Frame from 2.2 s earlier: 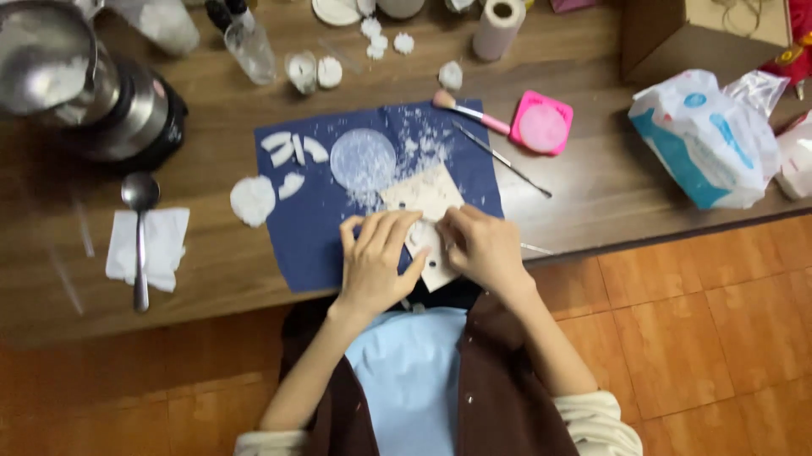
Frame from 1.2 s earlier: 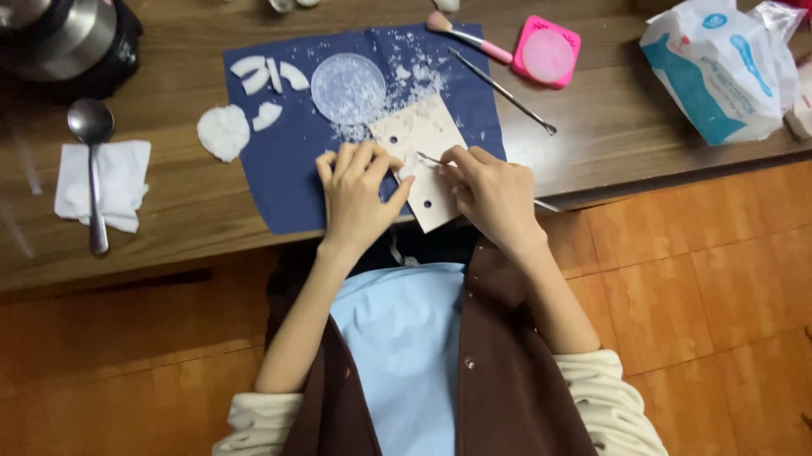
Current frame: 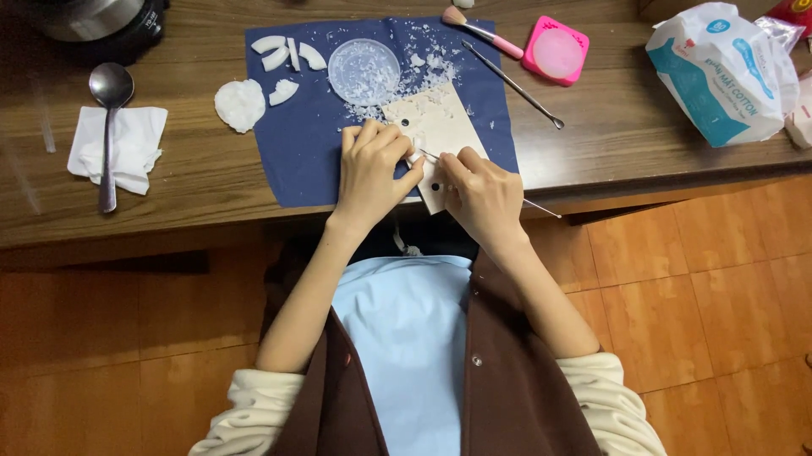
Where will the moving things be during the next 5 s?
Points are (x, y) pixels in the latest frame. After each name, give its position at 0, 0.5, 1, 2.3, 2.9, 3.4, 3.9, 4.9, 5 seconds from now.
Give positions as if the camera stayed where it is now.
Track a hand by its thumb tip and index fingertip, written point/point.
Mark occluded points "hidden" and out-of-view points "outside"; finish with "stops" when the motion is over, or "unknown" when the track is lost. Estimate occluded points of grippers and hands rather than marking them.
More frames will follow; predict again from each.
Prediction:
thin metal carving tool: (490, 184) (488, 181) (493, 170) (486, 133) (492, 102) (469, 98) (457, 92) (492, 122) (491, 119)
left hand: (423, 158)/(408, 163) (422, 161)/(407, 164) (422, 161)/(406, 163) (411, 155)/(417, 145) (413, 151)/(418, 148) stops
right hand: (459, 185)/(449, 174) (459, 181)/(450, 172) (448, 159)/(450, 160) (475, 132)/(462, 139) (466, 126)/(455, 139) (465, 116)/(459, 136) (448, 125)/(444, 137) (469, 142)/(461, 149) (468, 145)/(458, 149)

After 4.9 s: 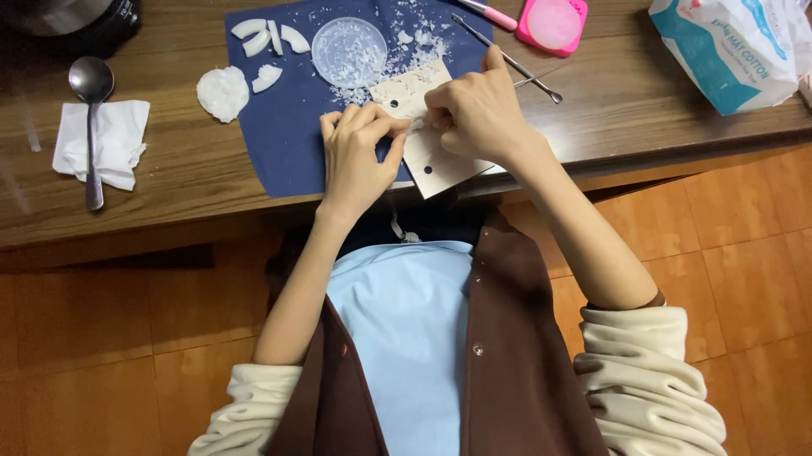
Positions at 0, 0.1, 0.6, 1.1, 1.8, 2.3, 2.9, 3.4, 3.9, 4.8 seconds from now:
thin metal carving tool: (486, 98) (484, 94) (490, 92) (483, 129) (510, 118) (507, 120) (503, 125) (494, 128) (491, 151) (460, 195)
small white wax piece: (414, 125) (414, 125) (411, 126) (408, 124) (401, 122) (401, 122) (401, 122) (401, 122) (400, 128) (402, 146)
left hand: (403, 131)/(406, 132) (404, 130)/(406, 133) (400, 132)/(401, 136) (400, 136)/(398, 127) (355, 191)/(373, 204) (343, 171)/(358, 185) (313, 231)/(365, 266) (388, 131)/(379, 106) (404, 142)/(395, 126) (403, 150)/(401, 145)
right hand: (463, 120)/(454, 127) (462, 123)/(452, 128) (457, 119)/(455, 125) (452, 125)/(445, 124) (463, 122)/(457, 116) (472, 131)/(456, 125) (465, 130)/(449, 125) (456, 133)/(450, 128) (459, 156)/(449, 147) (429, 166)/(426, 163)

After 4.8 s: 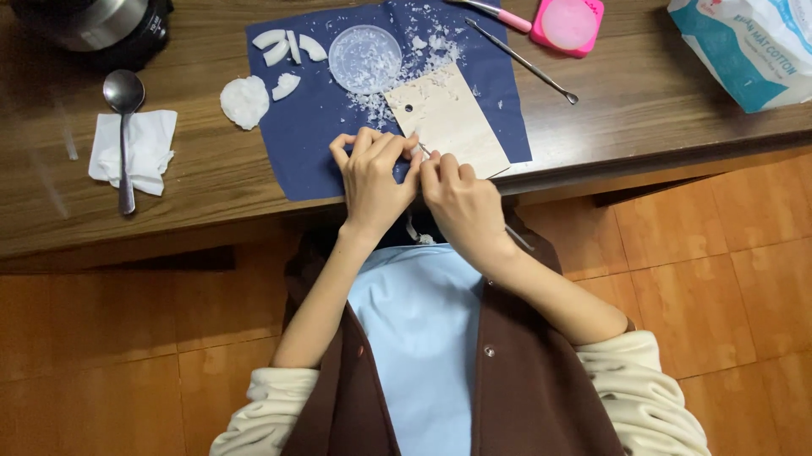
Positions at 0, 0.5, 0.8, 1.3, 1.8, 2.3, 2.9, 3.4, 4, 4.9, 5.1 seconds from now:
thin metal carving tool: (475, 196) (467, 196) (497, 166) (487, 182) (470, 196) (465, 185) (498, 128) (500, 153) stops
right hand: (443, 168)/(440, 165) (432, 161)/(425, 159) (463, 164)/(454, 165) (461, 183)/(437, 154) (438, 164)/(439, 161) (435, 146)/(437, 150) (476, 131)/(471, 130) (465, 154)/(450, 149) (470, 152)/(468, 159) (467, 152)/(453, 146) (465, 147)/(456, 147)

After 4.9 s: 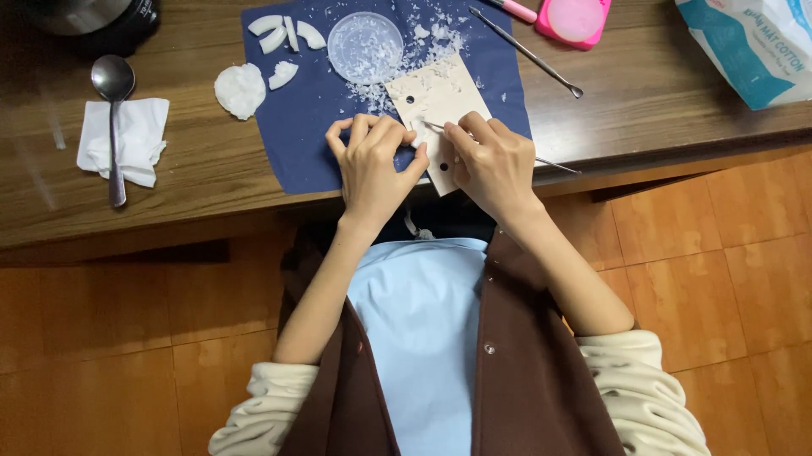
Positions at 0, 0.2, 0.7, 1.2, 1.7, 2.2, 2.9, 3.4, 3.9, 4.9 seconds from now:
thin metal carving tool: (501, 147) (502, 145) (499, 143) (494, 141) (486, 133) (499, 156) (503, 160) (498, 155) (494, 150) (507, 153)
right hand: (468, 147)/(454, 140) (466, 142)/(457, 142) (471, 146)/(457, 140) (463, 147)/(448, 133) (459, 133)/(440, 126) (469, 160)/(462, 159) (472, 172)/(463, 157) (463, 161)/(451, 145) (463, 158)/(452, 143) (476, 155)/(465, 154)

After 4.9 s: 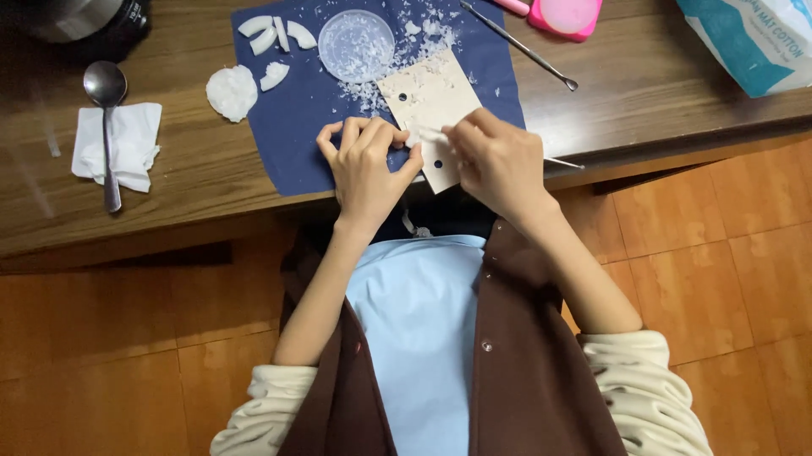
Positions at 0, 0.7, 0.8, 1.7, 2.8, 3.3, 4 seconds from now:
thin metal carving tool: (501, 148) (496, 157) (495, 159) (490, 148) (484, 143) (492, 123) (503, 131)
left hand: (415, 143)/(403, 147) (418, 141)/(406, 146) (418, 140)/(406, 146) (416, 141)/(406, 146) (414, 145)/(405, 146) (409, 151)/(407, 146) (399, 103)/(408, 95)
right hand: (470, 151)/(459, 150) (464, 167)/(451, 156) (462, 161)/(445, 154) (452, 145)/(444, 139) (455, 154)/(441, 143) (462, 122)/(448, 117) (481, 131)/(445, 83)

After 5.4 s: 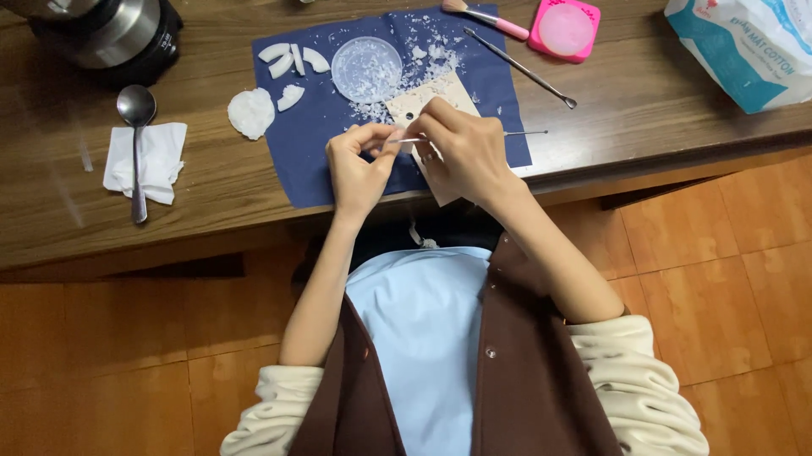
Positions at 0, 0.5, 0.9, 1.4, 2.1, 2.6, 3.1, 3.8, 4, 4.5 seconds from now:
thin metal carving tool: (467, 136) (489, 132) (489, 156) (476, 172) (472, 178) (474, 175) (472, 175) stops
small white wax piece: (395, 137) (388, 130) (405, 130) (412, 133) stops
left hand: (402, 132)/(406, 135) (382, 123)/(386, 124) (404, 132)/(399, 135) (407, 138)/(406, 143) stops
right hand: (418, 132)/(415, 139) (449, 126)/(434, 121) (453, 150)/(439, 134) (445, 152)/(432, 140) (445, 166)/(429, 142) (442, 166)/(434, 154) stops

